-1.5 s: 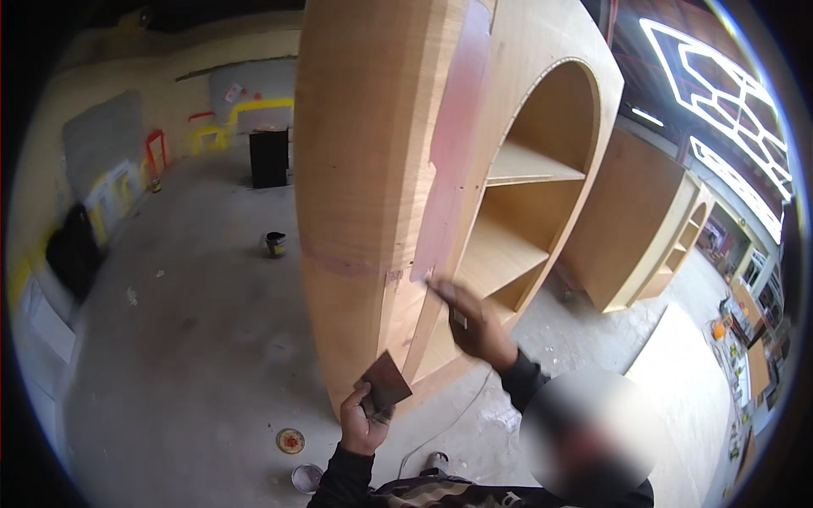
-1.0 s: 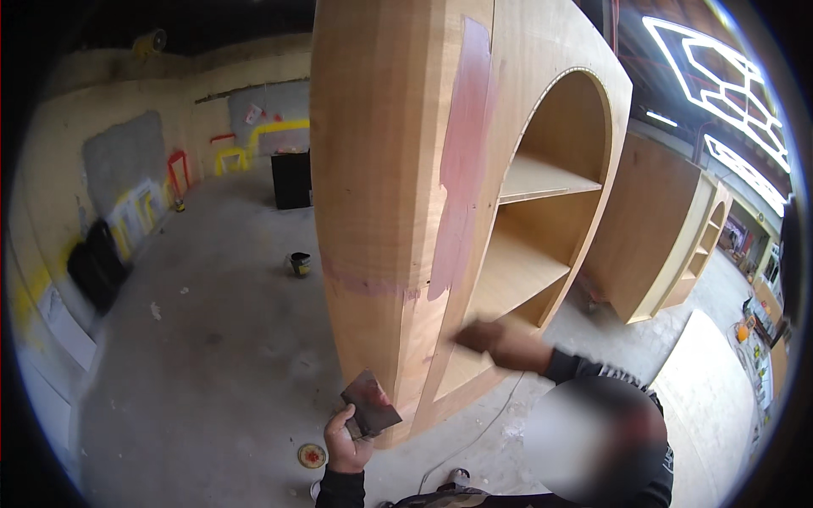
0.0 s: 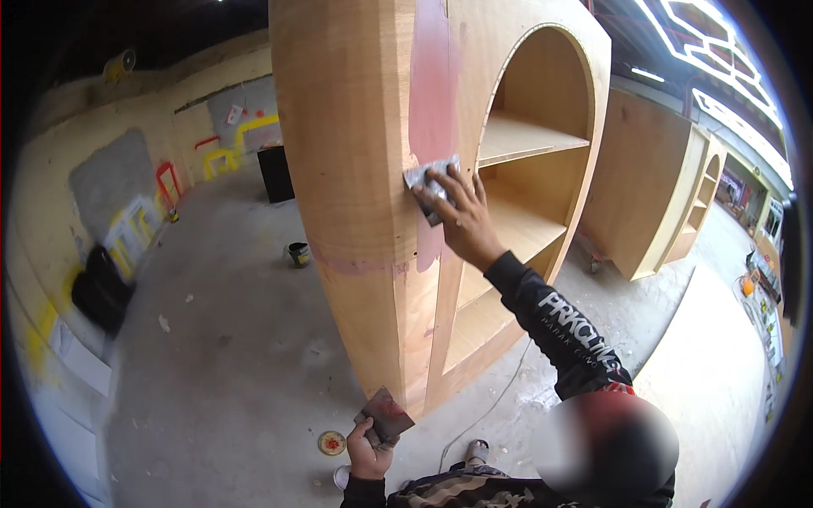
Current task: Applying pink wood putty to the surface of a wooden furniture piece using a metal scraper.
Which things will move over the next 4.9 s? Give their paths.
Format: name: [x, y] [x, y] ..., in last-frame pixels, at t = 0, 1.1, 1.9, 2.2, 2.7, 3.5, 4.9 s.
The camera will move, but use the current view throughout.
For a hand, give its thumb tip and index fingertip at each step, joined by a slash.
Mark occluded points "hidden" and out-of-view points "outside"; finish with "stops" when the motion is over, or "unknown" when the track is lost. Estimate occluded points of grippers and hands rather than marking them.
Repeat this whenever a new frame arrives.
metal putty scraper: [384, 419] [411, 412] [460, 376] [447, 367] [491, 398] [483, 373] [385, 404]
metal putty scraper: [433, 188] [454, 390] [501, 408] [497, 366] [527, 353] [509, 377] [452, 20]
left hand: [367, 421]/[367, 409] [396, 418]/[396, 407] [445, 383]/[446, 379] [459, 385]/[441, 377] [482, 392]/[484, 387] [494, 385]/[479, 368] [379, 417]/[382, 403]
right hand: [451, 211]/[418, 189] [476, 385]/[461, 382] [495, 389]/[481, 399] [510, 361]/[502, 358] [534, 351]/[532, 348] [525, 372]/[509, 371] [480, 43]/[450, 14]

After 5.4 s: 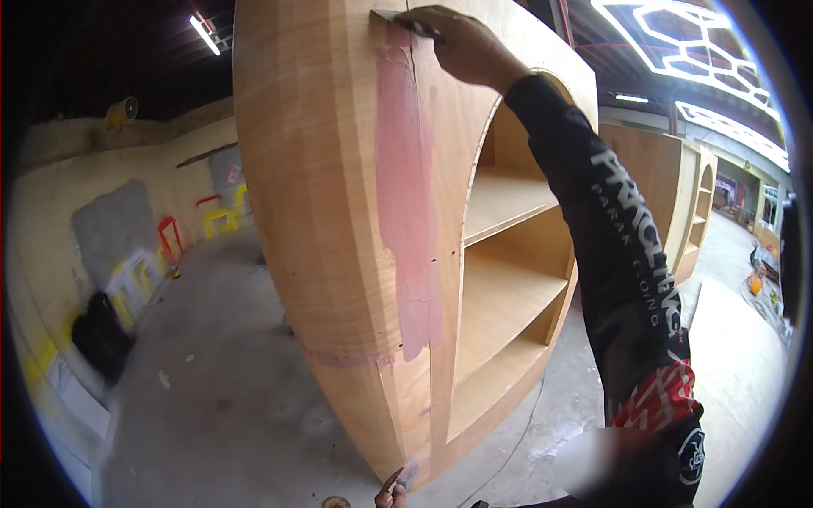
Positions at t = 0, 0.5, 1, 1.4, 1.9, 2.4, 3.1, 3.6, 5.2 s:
metal putty scraper: [400, 479] [406, 445] [405, 455] [429, 441] [404, 470] [391, 469] [409, 440] [392, 446] [414, 453]
metal putty scraper: [401, 23] [414, 149] [440, 444] [456, 434] [445, 265] [411, 46] [415, 190] [433, 438] [457, 446]
left hand: [397, 487]/[400, 477] [392, 455]/[391, 443] [387, 459]/[394, 447] [427, 465]/[434, 453] [405, 478]/[403, 463] [389, 481]/[389, 468] [401, 452]/[402, 439] [374, 457]/[381, 440] [402, 460]/[407, 450]
right hand: [448, 41]/[405, 20] [435, 180]/[407, 151] [476, 456]/[450, 451] [471, 416]/[446, 419] [481, 29]/[427, 11] [438, 59]/[402, 40] [436, 221]/[408, 186] [473, 449]/[433, 448] [482, 456]/[463, 448]

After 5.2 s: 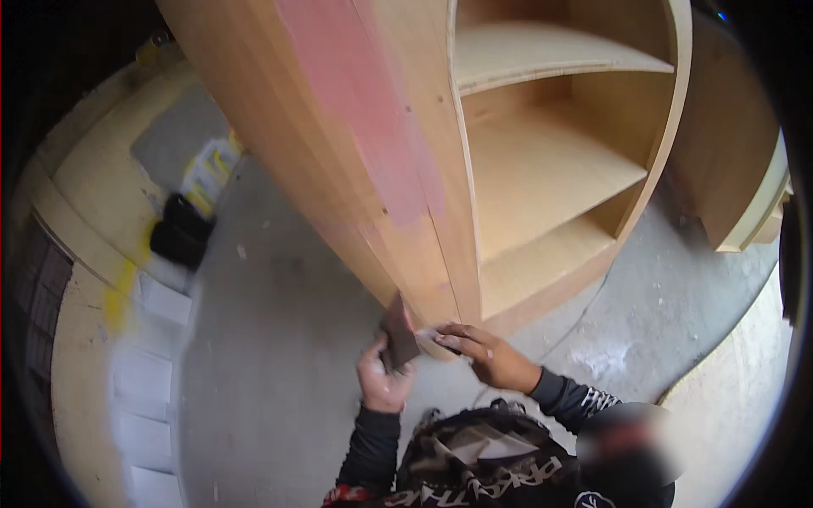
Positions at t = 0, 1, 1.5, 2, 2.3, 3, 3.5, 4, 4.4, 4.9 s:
metal putty scraper: [399, 334] [498, 341] [480, 321] [507, 321] [471, 327] [487, 382] [434, 354] [401, 369] [369, 359] [365, 359]
metal putty scraper: [440, 340] [567, 310] [559, 344] [541, 371] [544, 328] [545, 336] [504, 369] [435, 322] [407, 230] [380, 270]
left hand: [383, 340]/[393, 329] [473, 351]/[475, 340] [462, 333]/[466, 321] [498, 340]/[490, 324] [492, 354]/[465, 341] [461, 369]/[475, 365] [415, 358]/[423, 336] [384, 365]/[399, 358] [337, 356]/[355, 349] [334, 351]/[353, 347]
right hand: [468, 361]/[441, 346] [579, 331]/[575, 306] [569, 361]/[568, 343] [544, 347]/[531, 357] [563, 330]/[557, 328] [551, 341]/[557, 333] [514, 377]/[509, 369] [443, 331]/[439, 321] [410, 257]/[411, 230] [383, 283]/[382, 251]

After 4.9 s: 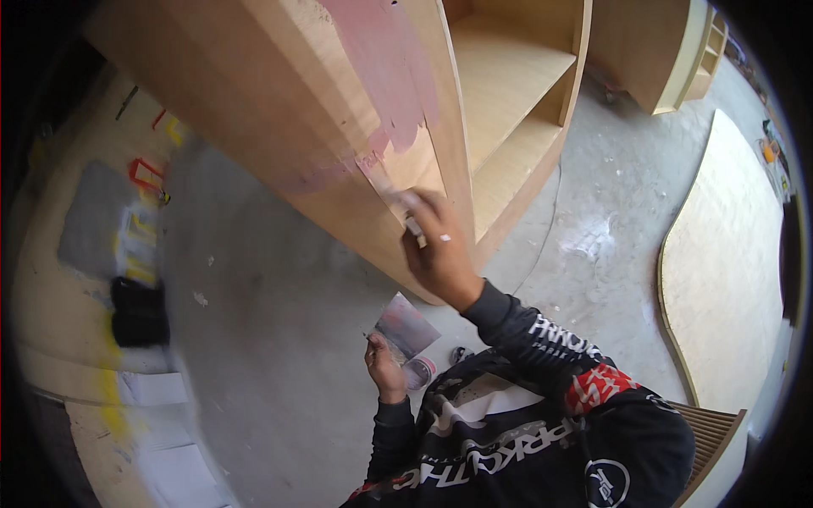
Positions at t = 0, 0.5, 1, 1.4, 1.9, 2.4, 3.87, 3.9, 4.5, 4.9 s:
metal putty scraper: [404, 329] [398, 325] [399, 329] [402, 329] [400, 348] [459, 354] [345, 340] [344, 342] [329, 343] [344, 328]
metal putty scraper: [404, 210] [380, 199] [379, 226] [390, 141] [408, 338] [507, 304] [399, 349] [400, 349] [384, 369] [386, 336]
left hand: [369, 337]/[383, 324] [364, 333]/[383, 320] [364, 337]/[381, 324] [370, 335]/[383, 322] [379, 345]/[385, 334] [438, 365]/[435, 346] [339, 360]/[342, 344] [331, 357]/[347, 343] [308, 336]/[319, 325] [341, 348]/[344, 332]
right hand: [410, 225]/[401, 184] [392, 230]/[386, 189] [401, 250]/[382, 217] [404, 187]/[403, 141] [446, 349]/[408, 348] [527, 302]/[507, 303] [407, 348]/[415, 341] [408, 348]/[416, 340] [405, 386]/[383, 370] [404, 335]/[392, 322]

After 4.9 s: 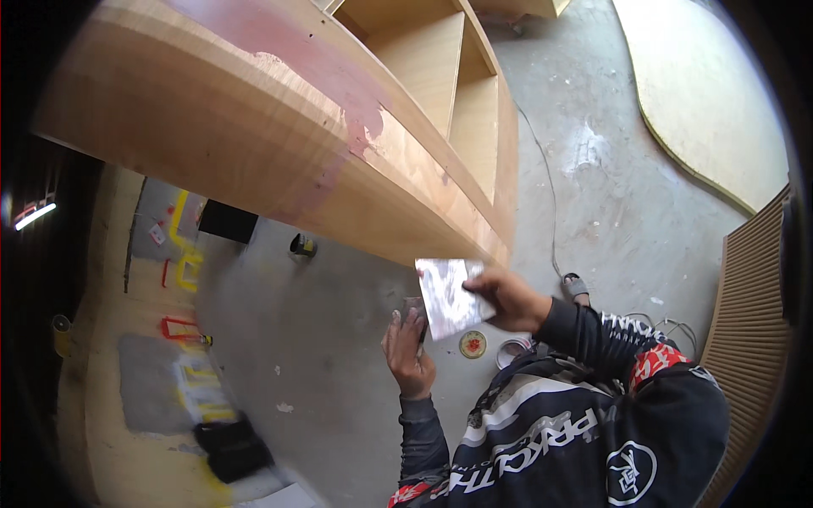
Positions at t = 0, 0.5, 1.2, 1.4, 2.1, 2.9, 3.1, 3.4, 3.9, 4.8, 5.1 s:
metal putty scraper: [414, 317] [421, 350] [433, 346] [432, 351] [430, 345] [405, 348] [430, 334] [396, 327] [448, 313] [418, 309] [413, 314]
metal putty scraper: [452, 295] [392, 147] [379, 142] [373, 160] [353, 159] [464, 302] [454, 295] [480, 333] [480, 286] [503, 288] [468, 299]
left hand: [421, 338]/[416, 320] [424, 364]/[418, 348] [435, 360]/[428, 344] [434, 365]/[428, 350] [429, 359]/[424, 345] [391, 364]/[385, 347] [428, 353]/[412, 340] [394, 346]/[385, 334] [432, 334]/[434, 318] [436, 328]/[415, 320] [445, 332]/[409, 328]
right hand: [466, 283]/[450, 281] [402, 159]/[397, 155] [390, 162]/[385, 143] [385, 183]/[373, 155] [364, 186]/[366, 154] [476, 300]/[468, 301] [466, 283]/[455, 288] [487, 315]/[490, 321] [511, 308]/[492, 287] [509, 289]/[510, 296] [484, 296]/[487, 291]

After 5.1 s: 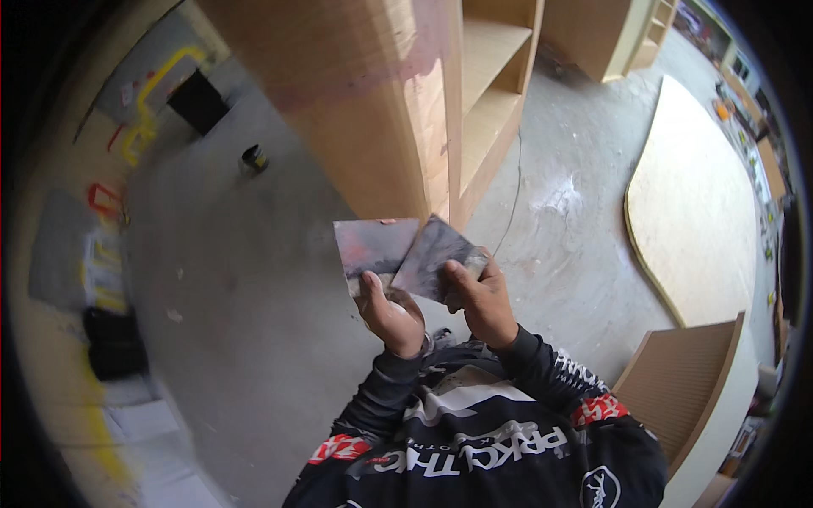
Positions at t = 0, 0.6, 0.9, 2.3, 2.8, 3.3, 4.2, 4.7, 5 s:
metal putty scraper: [373, 254] [378, 303] [370, 321] [357, 303] [389, 290] [456, 303] [483, 302] [446, 346] [432, 352]
metal putty scraper: [438, 260] [444, 119] [409, 91] [382, 302] [438, 281] [467, 265] [504, 248] [448, 170] [451, 166]
left hand: [398, 285]/[364, 267] [359, 308]/[361, 290] [355, 323]/[357, 307] [338, 309]/[343, 294] [384, 302]/[375, 285] [431, 302]/[439, 291] [467, 296]/[468, 294] [435, 348]/[431, 343] [422, 354]/[421, 350]
right hand: [457, 263]/[457, 261] [446, 120]/[440, 125] [401, 108]/[411, 103] [419, 325]/[387, 306] [455, 282]/[446, 275] [471, 246]/[452, 258] [512, 233]/[507, 243] [453, 169]/[451, 182] [453, 162]/[451, 171]

